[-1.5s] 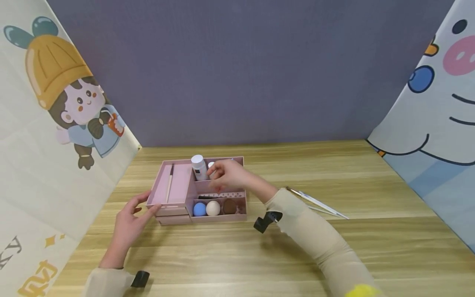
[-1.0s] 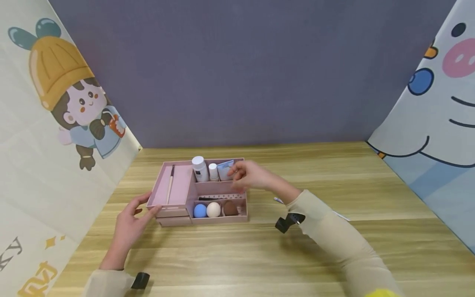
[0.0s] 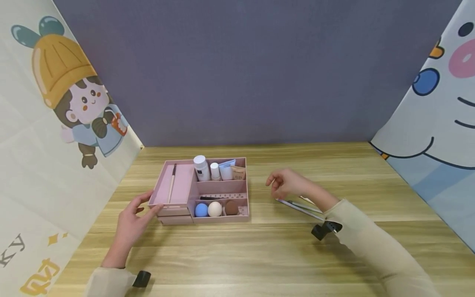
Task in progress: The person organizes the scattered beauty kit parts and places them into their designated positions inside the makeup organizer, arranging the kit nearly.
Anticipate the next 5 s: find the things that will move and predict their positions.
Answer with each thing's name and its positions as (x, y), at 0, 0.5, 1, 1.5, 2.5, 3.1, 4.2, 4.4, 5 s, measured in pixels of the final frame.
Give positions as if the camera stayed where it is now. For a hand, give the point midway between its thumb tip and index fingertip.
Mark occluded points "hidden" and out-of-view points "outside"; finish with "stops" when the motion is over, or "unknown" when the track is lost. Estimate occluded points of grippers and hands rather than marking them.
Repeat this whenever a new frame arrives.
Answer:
pale blue-white makeup brush: (301, 210) (301, 210) (301, 210) (301, 210) (297, 210) (297, 207) (284, 192) (281, 187) (279, 185)
right hand: (273, 193) (283, 199) (291, 204) (297, 207) (293, 206) (292, 199) (284, 185) (282, 182) (272, 178)

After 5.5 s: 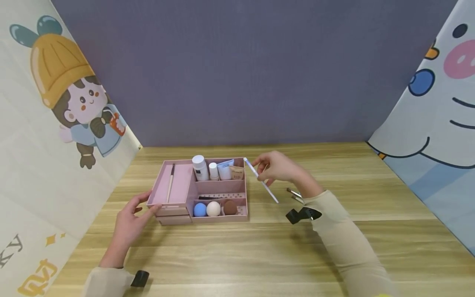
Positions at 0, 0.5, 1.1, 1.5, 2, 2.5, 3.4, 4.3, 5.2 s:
pale blue-white makeup brush: (261, 181) (252, 179) (238, 175) (228, 175) (216, 176) (206, 178) (189, 173) (178, 179) (178, 186)
right hand: (257, 174) (249, 171) (234, 169) (224, 169) (212, 170) (202, 171) (187, 166) (175, 172) (175, 180)

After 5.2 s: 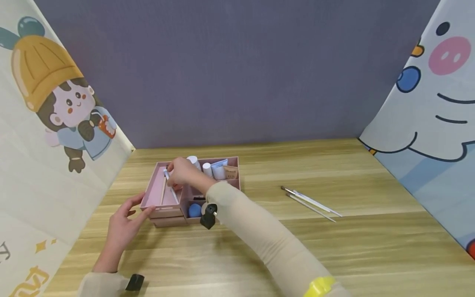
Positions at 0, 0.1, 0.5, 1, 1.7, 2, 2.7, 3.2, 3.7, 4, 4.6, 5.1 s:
right hand: (169, 180) (168, 180) (166, 181) (167, 180) (185, 184) (195, 186) (217, 183) (236, 184) (251, 183) (260, 183) (281, 187) (296, 194)

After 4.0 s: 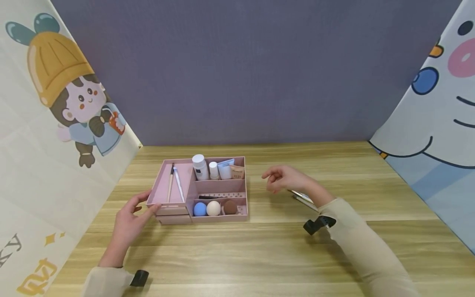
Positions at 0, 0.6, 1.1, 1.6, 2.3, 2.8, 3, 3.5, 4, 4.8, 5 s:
slim white makeup brush with gray-brown bristles: (314, 209) (314, 209) (314, 209) (314, 209) (316, 211) (316, 211) (316, 212) (314, 209) (307, 205) (290, 198) (287, 196)
right hand: (267, 184) (288, 189) (303, 196) (311, 203) (309, 206) (308, 206) (308, 206) (306, 202) (299, 196) (286, 184) (283, 182)

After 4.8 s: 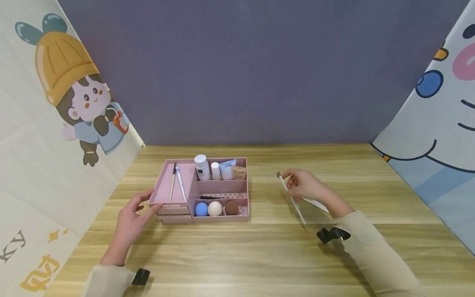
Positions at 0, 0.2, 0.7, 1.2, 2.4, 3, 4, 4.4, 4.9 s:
slim white makeup brush with gray-brown bristles: (292, 200) (289, 198) (281, 193) (269, 189) (242, 182) (223, 181) (195, 168) (191, 164) (185, 169)
right hand: (288, 186) (285, 183) (278, 179) (266, 174) (240, 169) (221, 168) (195, 154) (191, 149) (184, 155)

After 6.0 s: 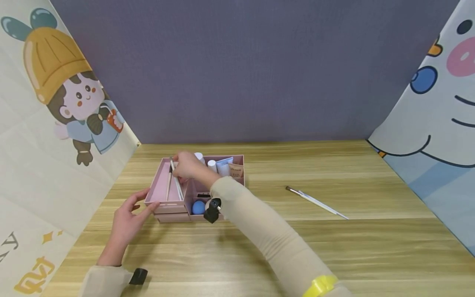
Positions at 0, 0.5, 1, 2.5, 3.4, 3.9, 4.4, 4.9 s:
right hand: (175, 168) (174, 170) (170, 174) (233, 169) (263, 172) (281, 179) (297, 187) (304, 194)

